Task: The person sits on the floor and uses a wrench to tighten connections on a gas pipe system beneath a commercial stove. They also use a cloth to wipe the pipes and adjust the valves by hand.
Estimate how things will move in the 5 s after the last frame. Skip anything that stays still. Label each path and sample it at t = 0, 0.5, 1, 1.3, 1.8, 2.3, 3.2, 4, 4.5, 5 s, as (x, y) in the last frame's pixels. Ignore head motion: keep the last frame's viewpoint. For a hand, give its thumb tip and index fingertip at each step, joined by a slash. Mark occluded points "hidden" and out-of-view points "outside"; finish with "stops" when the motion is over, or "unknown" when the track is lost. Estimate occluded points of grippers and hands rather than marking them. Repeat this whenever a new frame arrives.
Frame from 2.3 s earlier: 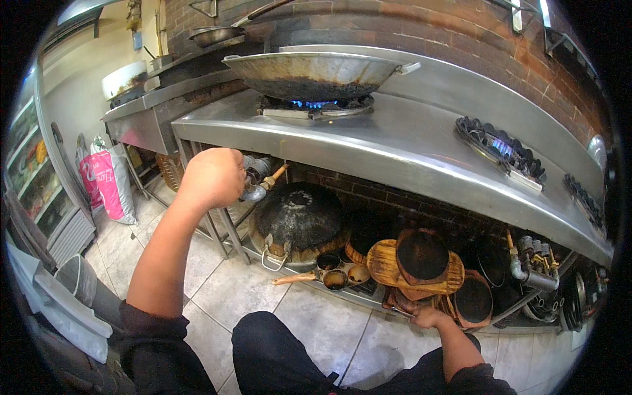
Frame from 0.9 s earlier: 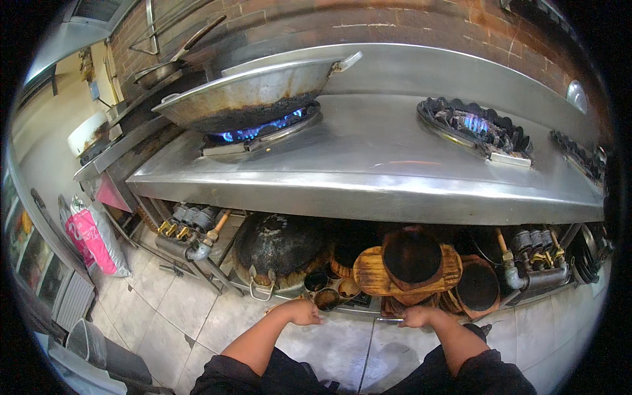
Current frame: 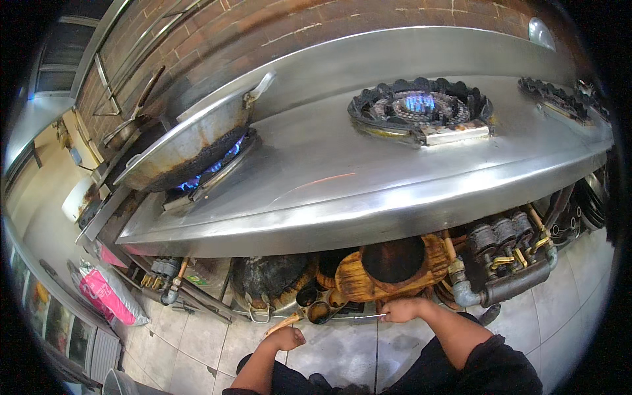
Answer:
silver ring wrench: (373, 316) (373, 309) (376, 314) (379, 312) (382, 311) (381, 310) (384, 309) (385, 310) (388, 312) (379, 313)
left hand: (304, 342)/(300, 341) (297, 339)/(301, 335) (137, 290)/(137, 290) (141, 277)/(144, 270) (148, 275)/(142, 286) (146, 276)/(147, 276) (159, 270)/(152, 277) (129, 281)/(127, 280) (152, 278)/(143, 280) (149, 275)/(138, 278)
right hand: (382, 321)/(387, 320) (381, 314)/(387, 316) (383, 319)/(391, 319) (388, 318)/(396, 315) (392, 316)/(398, 314) (389, 317)/(398, 314) (392, 315)/(400, 314) (392, 317)/(404, 315) (395, 317)/(401, 315) (387, 319)/(394, 316)

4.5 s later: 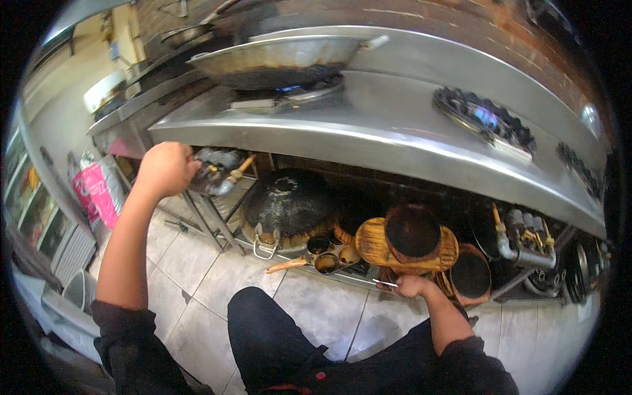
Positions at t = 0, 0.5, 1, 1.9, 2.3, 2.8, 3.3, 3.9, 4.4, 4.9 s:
silver ring wrench: (389, 283) (383, 281) (384, 285) (387, 321) (389, 339) (358, 300) (359, 269) (332, 268) (354, 283) (354, 301)
small crumpled yellowish cloth: hidden hidden hidden hidden hidden hidden hidden (203, 191) (219, 182) (217, 178)
left hand: (197, 166)/(183, 168) (190, 165)/(175, 165) (185, 160)/(174, 160) (193, 176)/(200, 164) (196, 176)/(203, 165) (188, 171)/(194, 160) (195, 168)/(192, 163) (203, 194)/(209, 182) (216, 186)/(226, 170) (215, 179)/(219, 173)
right hand: (395, 290)/(399, 291) (390, 289)/(394, 289) (390, 293)/(392, 291) (428, 341)/(429, 342) (394, 355)/(394, 354) (375, 323)/(373, 327) (359, 279)/(367, 286) (334, 274)/(344, 279) (351, 293)/(360, 298) (352, 308)/(361, 320)

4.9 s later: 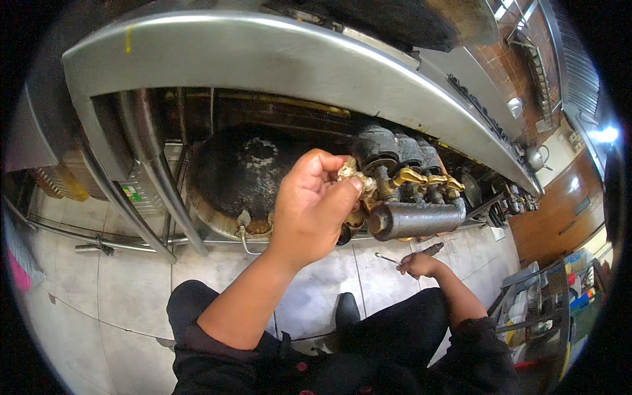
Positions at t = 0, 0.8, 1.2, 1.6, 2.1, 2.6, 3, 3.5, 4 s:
silver ring wrench: (392, 261) (409, 263) (410, 263) (407, 261) (405, 258) stops
small crumpled yellowish cloth: (355, 179) hidden hidden (394, 184) (369, 165) (370, 165) (387, 166) hidden hidden
left hand: (356, 183)/(352, 167) (397, 189)/(407, 175) (404, 189)/(414, 192) (386, 187)/(397, 175) (363, 172)/(373, 152) (377, 172)/(368, 149) (390, 177)/(396, 166) (399, 178)/(408, 163) (395, 185)/(401, 166)
right hand: (399, 268)/(405, 274) (413, 270)/(418, 276) (413, 269)/(419, 276) (411, 269)/(418, 273) stops

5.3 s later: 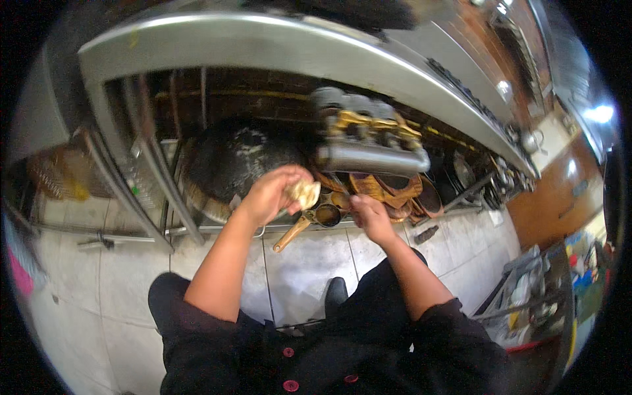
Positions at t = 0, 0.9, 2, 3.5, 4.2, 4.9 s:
silver ring wrench: hidden (328, 204) (332, 173) (260, 128) (337, 186) (406, 154)
small crumpled yellowish cloth: (305, 193) (347, 209) (370, 202) (404, 205) (351, 204) (396, 171)
left hand: (296, 174)/(308, 179) (342, 190)/(345, 198) (350, 177)/(354, 189) (251, 121)/(274, 114) (338, 193)/(334, 195) (224, 257)/(218, 258)
right hand: (353, 201)/(351, 213) (336, 217)/(337, 202) (356, 200)/(356, 202) (394, 205)/(399, 212) (334, 214)/(336, 202) (402, 151)/(391, 146)

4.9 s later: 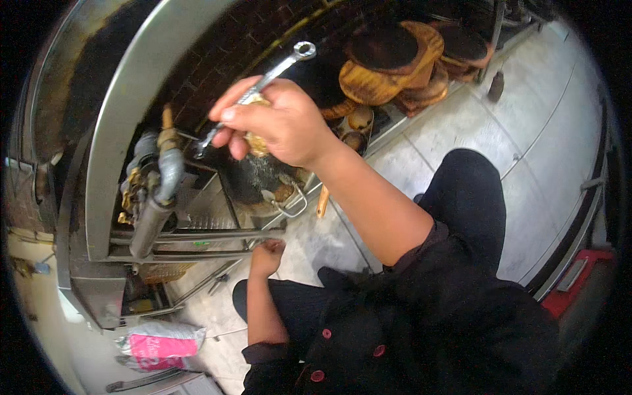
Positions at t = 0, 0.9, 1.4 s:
silver ring wrench: (253, 94) (214, 89) (211, 243)
small crumpled yellowish cloth: (257, 128) (211, 108) hidden
right hand: (226, 113)/(219, 118) (188, 123)/(185, 130) (195, 236)/(197, 229)

